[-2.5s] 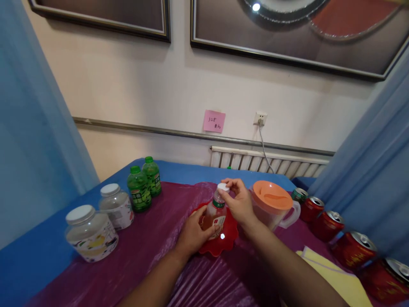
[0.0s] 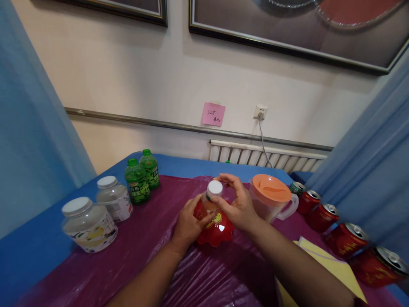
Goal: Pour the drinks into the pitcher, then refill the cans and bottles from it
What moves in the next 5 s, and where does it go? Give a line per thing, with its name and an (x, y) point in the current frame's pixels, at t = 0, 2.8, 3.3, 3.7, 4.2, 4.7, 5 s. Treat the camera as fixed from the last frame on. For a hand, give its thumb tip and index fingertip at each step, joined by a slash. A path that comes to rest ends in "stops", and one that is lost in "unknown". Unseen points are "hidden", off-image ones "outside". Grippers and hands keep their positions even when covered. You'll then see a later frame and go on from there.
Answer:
small clear bottle with green neck band: (209, 207) (287, 178) stops
white bottle cap: (215, 188) (292, 166) stops
clear bottle with white and yellow fruit label: (90, 227) (90, 227) (74, 249) (133, 219) (209, 200) (210, 205) (207, 205)
white bottle cap: (77, 206) (77, 206) (123, 210) (163, 214) (235, 214) (234, 210) (232, 208)
left hand: (215, 213)/(208, 197) (212, 221)/(215, 212) unknown
right hand: (214, 195)/(220, 179) (242, 204)/(237, 190) (55, 241)/(49, 222) (146, 225)/(153, 210) (229, 213)/(238, 207) (233, 213)/(236, 205) (232, 211)/(233, 203)

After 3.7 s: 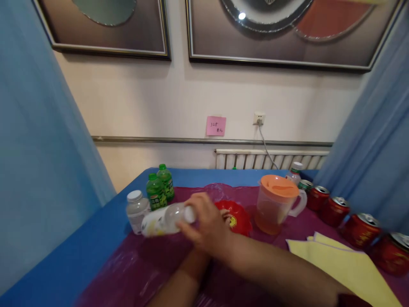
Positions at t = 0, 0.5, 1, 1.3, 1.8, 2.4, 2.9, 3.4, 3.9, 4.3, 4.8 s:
clear pitcher with orange lid: (275, 204) (275, 204) (275, 204) (275, 204) (275, 204) (275, 204) (275, 204) (275, 204) (275, 204) (275, 200) (274, 184)
clear bottle with white and yellow fruit label: (165, 221) (226, 202) (228, 206) (225, 206) (226, 206) (226, 208) (230, 212) (227, 208) (222, 203) (225, 206) (227, 207)
white bottle cap: (190, 214) (250, 211) (249, 208) (247, 207) (242, 209) (245, 210) (249, 214) (261, 221) (260, 254) stops
left hand: (231, 216)/(231, 209) (218, 205)/(212, 190) (222, 211)/(221, 195) (221, 210)/(220, 195) (220, 211)/(221, 195) (225, 211)/(222, 195) (229, 215)/(225, 199) (229, 214)/(222, 199) (232, 214)/(222, 203) (232, 218)/(224, 208) (231, 220)/(224, 209)
right hand: (179, 223)/(183, 210) (245, 210)/(252, 204) (249, 210)/(250, 203) (247, 209)/(247, 201) (246, 214)/(255, 194) (253, 216)/(248, 202) (255, 225)/(250, 207) (265, 227)/(262, 215) (291, 227)/(293, 223) (299, 186)/(297, 197) (287, 156)/(296, 169)

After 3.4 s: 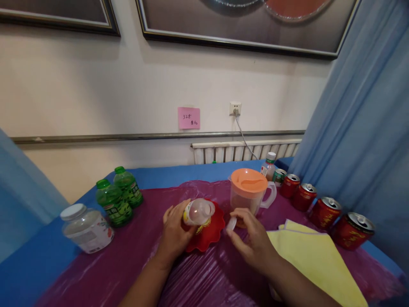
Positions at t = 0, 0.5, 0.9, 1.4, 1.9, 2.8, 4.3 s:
clear pitcher with orange lid: (247, 195) (247, 195) (247, 200) (243, 183) (239, 173) (232, 175) (236, 171)
white bottle cap: (231, 224) (233, 256) stops
left hand: (198, 221)/(191, 204) (200, 220)/(192, 209) (201, 225)/(194, 213) (201, 226)/(194, 215) (201, 229)/(195, 213) (203, 233)/(196, 213) (204, 233)/(197, 214)
right hand: (231, 233)/(229, 220) (260, 227)/(262, 223) (268, 183)/(268, 194) (254, 153)/(265, 165) (230, 139)/(251, 146) (217, 147)/(237, 148) (221, 141)/(242, 143)

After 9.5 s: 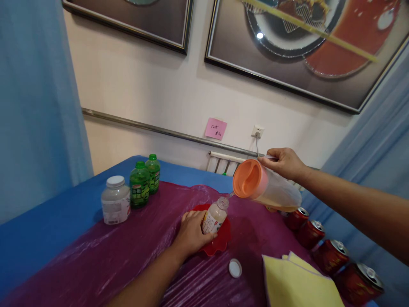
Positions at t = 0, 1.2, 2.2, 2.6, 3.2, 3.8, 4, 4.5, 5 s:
clear pitcher with orange lid: (267, 187) (265, 189) (261, 209) (268, 209) stops
clear bottle with white and yellow fruit label: (215, 217) (215, 218) (209, 211) (210, 210) (213, 210) (213, 217) (216, 219) stops
white bottle cap: (235, 268) (235, 268) (235, 268) (235, 268) (233, 263) (233, 188) (229, 192) (223, 198) (225, 201)
left hand: (215, 236)/(212, 216) (214, 235)/(212, 218) (213, 221)/(207, 209) (214, 221)/(207, 210) (217, 222)/(210, 212) (215, 230)/(214, 213) (217, 233)/(216, 215) stops
right hand: (256, 159)/(275, 165) (256, 163)/(273, 168) (282, 195)/(280, 207) (290, 205)/(290, 207) (236, 272)/(230, 258) (236, 190)/(239, 188) (232, 194)/(234, 190) (227, 203)/(225, 194) (223, 208)/(224, 193)

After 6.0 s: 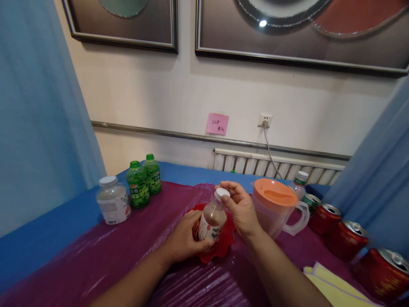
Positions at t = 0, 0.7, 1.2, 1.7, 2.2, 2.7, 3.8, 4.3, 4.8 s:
clear bottle with white and yellow fruit label: (212, 220) (212, 220) (210, 219) (210, 220) (208, 224) (210, 212) (225, 211) (346, 204) (302, 199)
white bottle cap: (222, 194) (218, 200) (217, 199) (217, 199) (206, 191) (210, 185) (234, 169) (361, 170) (309, 181)
left hand: (213, 242)/(212, 223) (212, 240)/(211, 223) (211, 238)/(211, 220) (211, 238)/(211, 221) (209, 237)/(209, 207) (212, 232)/(209, 214) (198, 207)/(200, 200) (204, 208)/(201, 201) (206, 213)/(204, 207)
right hand: (220, 196)/(221, 186) (226, 199)/(218, 181) (221, 198)/(216, 184) (218, 200)/(217, 190) (211, 220)/(207, 194) (200, 208)/(215, 190) (227, 203)/(234, 185) (350, 189)/(361, 185) (298, 190)/(311, 192)

